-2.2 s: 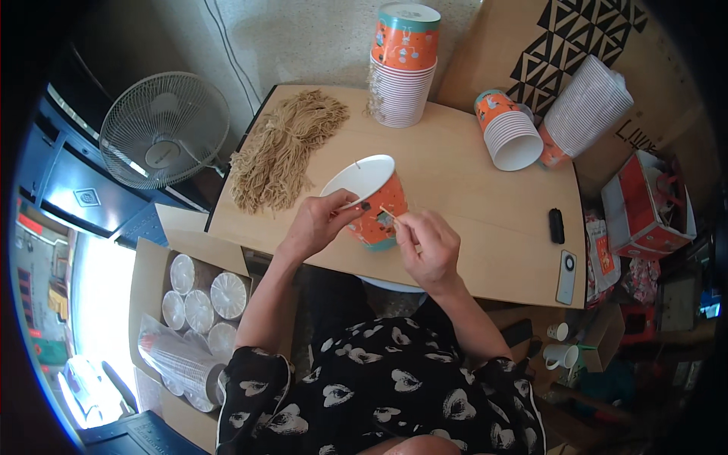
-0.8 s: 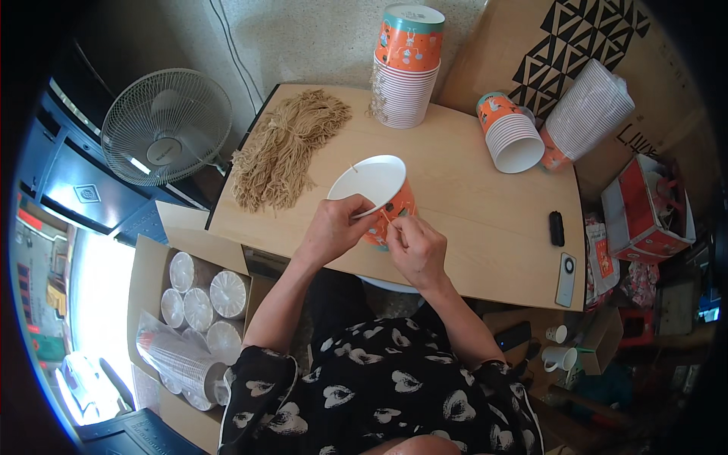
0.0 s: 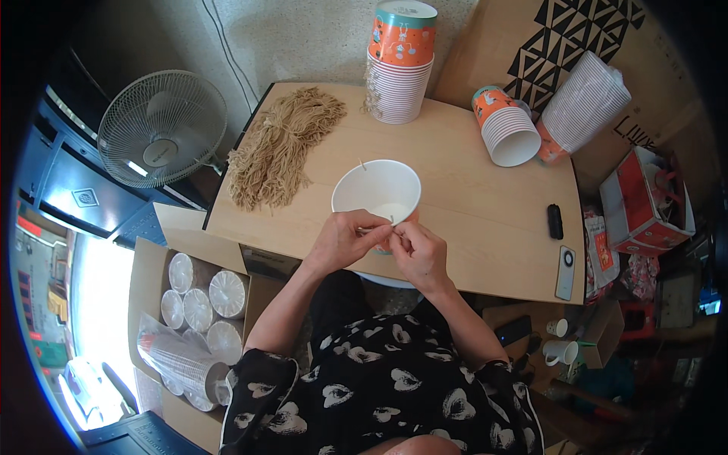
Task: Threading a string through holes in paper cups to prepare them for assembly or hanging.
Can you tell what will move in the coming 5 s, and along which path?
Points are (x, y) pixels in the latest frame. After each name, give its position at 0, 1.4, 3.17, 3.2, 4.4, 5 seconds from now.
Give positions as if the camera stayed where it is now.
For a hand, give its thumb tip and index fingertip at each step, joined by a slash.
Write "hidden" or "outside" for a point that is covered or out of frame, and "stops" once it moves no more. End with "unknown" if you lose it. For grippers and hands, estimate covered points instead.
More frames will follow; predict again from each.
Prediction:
orange paper cup with white interior: (377, 199) (393, 215) (408, 201) (408, 201) (405, 215) (403, 213)
piece of tan twine: (391, 222) (384, 222) (420, 193) (420, 193) (408, 203) (399, 204)
left hand: (386, 228)/(386, 226) (389, 225)/(396, 229) (407, 201)/(416, 204) (407, 201)/(416, 204) (397, 208)/(402, 204) (391, 212)/(393, 206)
right hand: (392, 235)/(399, 235) (394, 195)/(377, 191) (429, 194)/(427, 190) (428, 194)/(426, 190) (418, 199)/(416, 199) (405, 200)/(403, 204)

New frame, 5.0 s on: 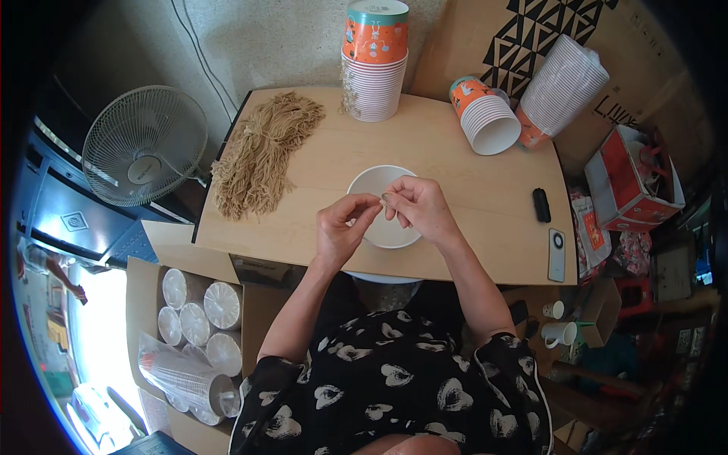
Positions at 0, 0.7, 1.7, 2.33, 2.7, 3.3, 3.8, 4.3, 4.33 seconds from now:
piece of tan twine: (382, 200) (382, 204) (399, 210) (398, 212) (399, 213) (399, 214) (400, 214) (396, 226) (396, 226)
left hand: (375, 209)/(376, 203) (378, 214)/(377, 206) (378, 218)/(380, 213) (381, 224)/(384, 220) (383, 226)/(384, 222) stops
right hand: (388, 195)/(386, 200) (383, 202)/(383, 206) (397, 226)/(399, 217) (396, 227)/(399, 224) (396, 227)/(399, 225) unknown

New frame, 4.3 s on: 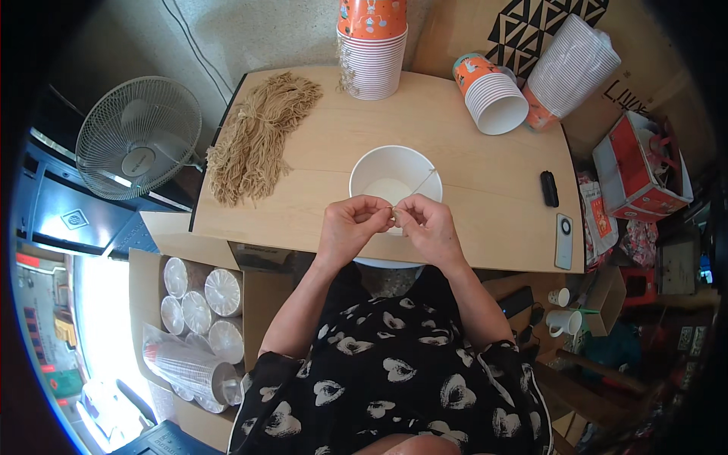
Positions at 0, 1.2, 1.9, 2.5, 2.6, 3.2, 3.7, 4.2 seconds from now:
piece of tan twine: (396, 209) (401, 206) (395, 205) (403, 203) (401, 191) (405, 199) (404, 197) (400, 191)
left hand: (387, 211)/(389, 208) (388, 212)/(390, 210) (385, 207)/(391, 206) (385, 207)/(387, 194) (388, 210)/(385, 197) (387, 208)/(382, 193) (386, 211)/(383, 195) (387, 211)/(387, 202)
right hand: (397, 213)/(397, 215) (407, 205)/(400, 202) (397, 215)/(397, 203) (407, 210)/(408, 208) (396, 211)/(399, 209) (416, 204)/(415, 204) (421, 201)/(415, 204) (424, 183)/(403, 165)

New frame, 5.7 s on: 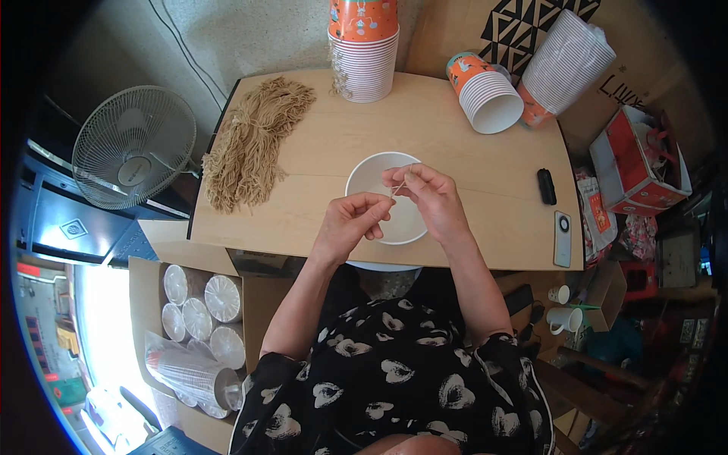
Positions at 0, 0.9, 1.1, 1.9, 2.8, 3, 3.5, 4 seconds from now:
right hand: (409, 174)/(395, 176) (396, 201)/(392, 199) (399, 201)/(393, 200) (404, 211)/(401, 206) (404, 208)/(400, 203) (400, 201)/(395, 198) (397, 194)/(395, 195) (390, 190)/(386, 193)

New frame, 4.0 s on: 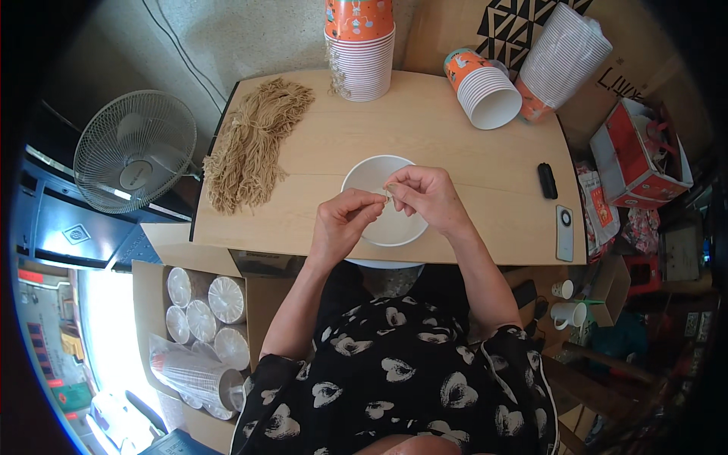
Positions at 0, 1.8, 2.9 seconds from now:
right hand: (390, 186)/(386, 189) (385, 190)/(387, 196) (405, 186)/(401, 172)

